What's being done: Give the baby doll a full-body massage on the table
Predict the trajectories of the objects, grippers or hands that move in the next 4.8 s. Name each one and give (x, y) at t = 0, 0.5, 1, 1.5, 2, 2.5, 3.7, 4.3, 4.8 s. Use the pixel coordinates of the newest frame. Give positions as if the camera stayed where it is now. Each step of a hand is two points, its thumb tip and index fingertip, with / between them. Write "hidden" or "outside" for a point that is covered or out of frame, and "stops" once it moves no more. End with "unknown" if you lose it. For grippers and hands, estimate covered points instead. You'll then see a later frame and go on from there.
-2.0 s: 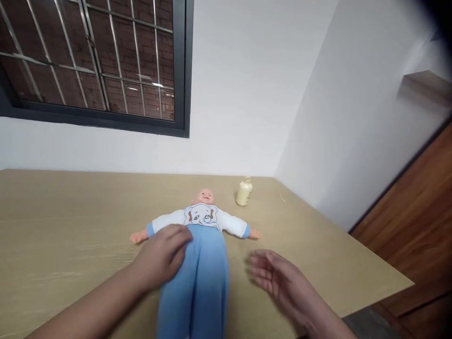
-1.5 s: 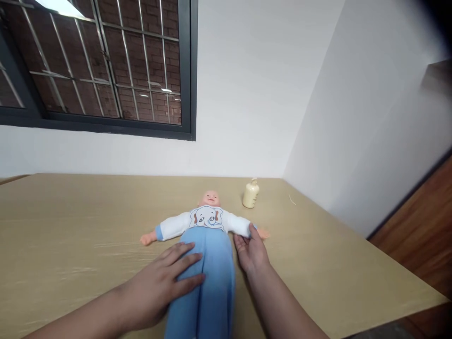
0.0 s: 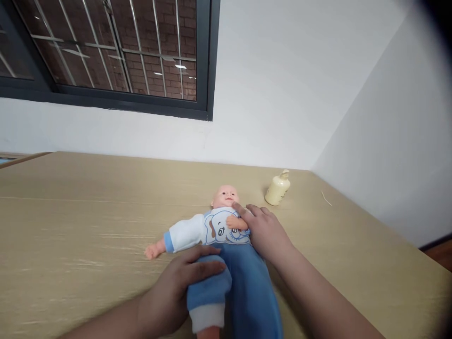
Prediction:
baby doll in white top and blue trousers: (228, 249) (229, 249) (231, 242) (225, 245) (223, 246) (222, 243) (219, 245) (221, 243) (222, 242)
left hand: (214, 289)/(227, 272) (215, 317)/(227, 290) outside (214, 317)/(227, 290) (214, 293)/(220, 259) outside/(228, 313) (213, 294)/(221, 264) (197, 334)/(231, 317) (216, 338)/(231, 334)
right hand: (252, 225)/(235, 205) (252, 221)/(251, 204) (265, 209)/(263, 207) (248, 218)/(249, 195) (244, 224)/(228, 207) (258, 209)/(256, 204) (244, 222)/(233, 204) (255, 214)/(256, 207) (257, 213)/(256, 208)

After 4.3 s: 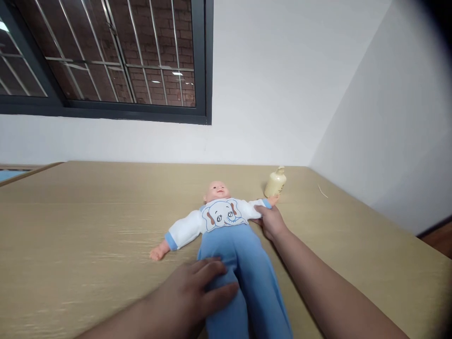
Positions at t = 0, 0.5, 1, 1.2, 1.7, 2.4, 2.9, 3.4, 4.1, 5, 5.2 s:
left hand: (210, 303)/(237, 287) (225, 308)/(238, 303) (221, 300)/(232, 287) (218, 287)/(233, 267) (219, 274)/(230, 253) (230, 319)/(246, 306) (219, 300)/(233, 275) (217, 276)/(229, 256) (232, 306)/(243, 303) (220, 276)/(230, 255) (221, 280)/(231, 257)

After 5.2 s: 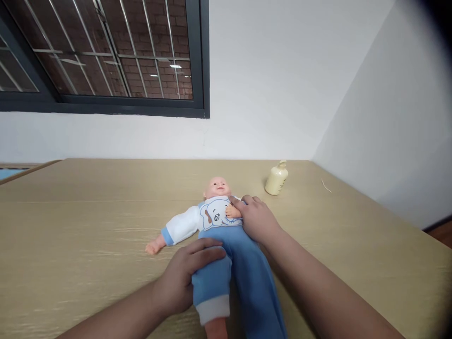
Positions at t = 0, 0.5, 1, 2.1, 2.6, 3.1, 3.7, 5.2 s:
left hand: (218, 280)/(228, 256) (225, 325)/(236, 295) (217, 303)/(232, 276) (218, 308)/(233, 281) (222, 316)/(241, 298) (211, 292)/(228, 272) (213, 280)/(225, 257) (181, 308)/(222, 295)
right hand: (244, 212)/(231, 197) (257, 201)/(254, 195) (257, 205)/(255, 194) (258, 205)/(256, 193) (258, 203)/(254, 196) (251, 209)/(248, 197) (247, 216)/(233, 198) (284, 193)/(283, 189)

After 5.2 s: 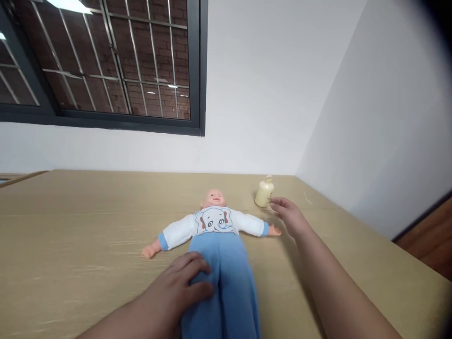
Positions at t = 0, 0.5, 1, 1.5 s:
left hand: (176, 316)/(215, 299) (185, 274)/(198, 270) (191, 248)/(191, 245) (183, 228)/(178, 216)
right hand: (270, 204)/(270, 201) (240, 320)/(232, 316) (219, 320)/(219, 291) (231, 327)/(221, 325)

